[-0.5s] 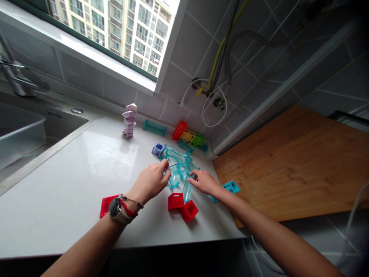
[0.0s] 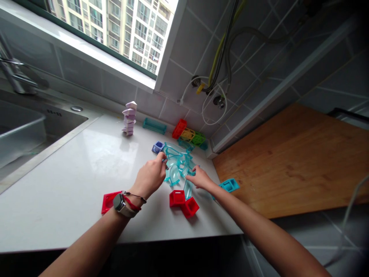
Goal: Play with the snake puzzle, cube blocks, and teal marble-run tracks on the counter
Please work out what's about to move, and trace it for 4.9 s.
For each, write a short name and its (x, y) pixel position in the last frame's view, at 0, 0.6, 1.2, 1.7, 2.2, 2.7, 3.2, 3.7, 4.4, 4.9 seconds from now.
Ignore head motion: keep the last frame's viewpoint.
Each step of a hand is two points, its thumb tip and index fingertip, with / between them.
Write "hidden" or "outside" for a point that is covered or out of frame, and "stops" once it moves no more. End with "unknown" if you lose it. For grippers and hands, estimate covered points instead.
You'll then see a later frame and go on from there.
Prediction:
curved teal track: (178, 165) (193, 185) (189, 183) (193, 189) (207, 211) (211, 230) (204, 223) (197, 197) (180, 184) (189, 188)
curved teal track: (174, 174) (174, 174) (174, 174) (174, 174) (174, 174) (176, 174) (182, 166) (195, 165) (193, 183) (202, 186)
left hand: (167, 164)/(169, 162) (188, 183)/(184, 190) (191, 180)/(185, 186) (194, 189)/(189, 193) (205, 224)/(203, 208) (204, 238)/(200, 227) (197, 233)/(195, 223) (202, 206)/(198, 204) (180, 168)/(189, 177) (194, 191)/(194, 170)
right hand: (186, 177)/(192, 172) (173, 163)/(175, 164) (161, 170)/(167, 160) (183, 157)/(185, 161) (183, 169)/(185, 171) (173, 179)/(176, 173) (178, 174)/(177, 172) (203, 163)/(192, 165) (197, 194)/(195, 176) (207, 177)/(197, 173)

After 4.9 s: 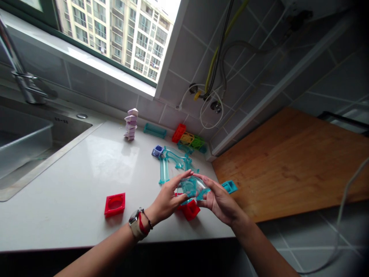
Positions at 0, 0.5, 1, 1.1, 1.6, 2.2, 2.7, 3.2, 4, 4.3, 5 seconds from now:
curved teal track: (187, 189) (186, 195) (188, 195) (188, 195) (188, 196) (198, 184) (198, 187) (199, 191) (230, 222) (250, 246) outside
curved teal track: (199, 187) (193, 184) (190, 188) (190, 188) (190, 189) (201, 181) (199, 183) (200, 187) (229, 216) (247, 237) outside
left hand: (192, 192)/(192, 173) (192, 188)/(193, 187) (192, 188)/(195, 187) (192, 188)/(195, 187) (193, 188)/(197, 185) (196, 195)/(193, 185) (196, 200)/(192, 184) (193, 199)/(192, 182) (194, 222)/(192, 225) (172, 256)/(167, 258) outside
right hand: (204, 179)/(195, 175) (193, 193)/(193, 177) (193, 193)/(193, 185) (193, 193)/(192, 186) (194, 190)/(192, 183) (204, 183)/(207, 169) (202, 190)/(206, 169) (204, 196)/(205, 178) (236, 217)/(233, 193) (250, 238)/(244, 208) (294, 275)/(281, 240)

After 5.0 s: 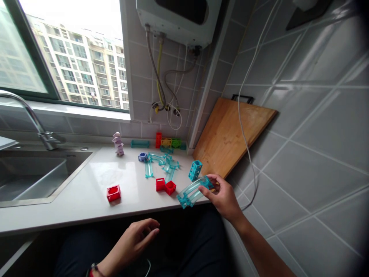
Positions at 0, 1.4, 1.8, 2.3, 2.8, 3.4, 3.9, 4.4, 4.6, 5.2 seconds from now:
curved teal track: (194, 193) (181, 150) (177, 151) (175, 150) (174, 150) (169, 150) (167, 148) stops
curved teal track: (194, 189) (180, 148) (177, 149) (174, 148) (173, 149) (169, 149) (166, 146) stops
left hand: (159, 229)/(160, 227) (158, 184)/(164, 180) (154, 181)/(160, 178) (149, 175)/(156, 172) (153, 179)/(157, 179) (153, 180)/(158, 180) (154, 184)/(155, 187) (159, 190)/(156, 193) stops
right hand: (200, 188)/(205, 178) (180, 151)/(182, 148) (177, 151)/(178, 148) (177, 150)/(178, 147) (175, 150)/(176, 148) (167, 147)/(170, 146) (167, 163)/(170, 165) (170, 171)/(174, 174) (163, 167)/(167, 170) (159, 164)/(161, 162)

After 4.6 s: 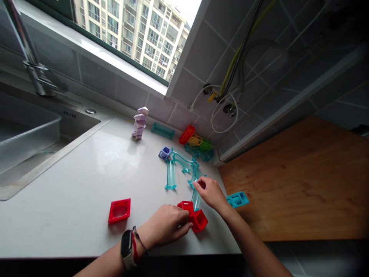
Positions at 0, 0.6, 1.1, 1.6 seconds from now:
curved teal track: (181, 159) (179, 158) (184, 157) (194, 161)
straight teal track: (171, 174) (171, 174) (174, 173) (180, 167)
right hand: (194, 182)/(197, 187) (182, 169)/(185, 166) (185, 166)/(190, 166) (190, 162)/(189, 167)

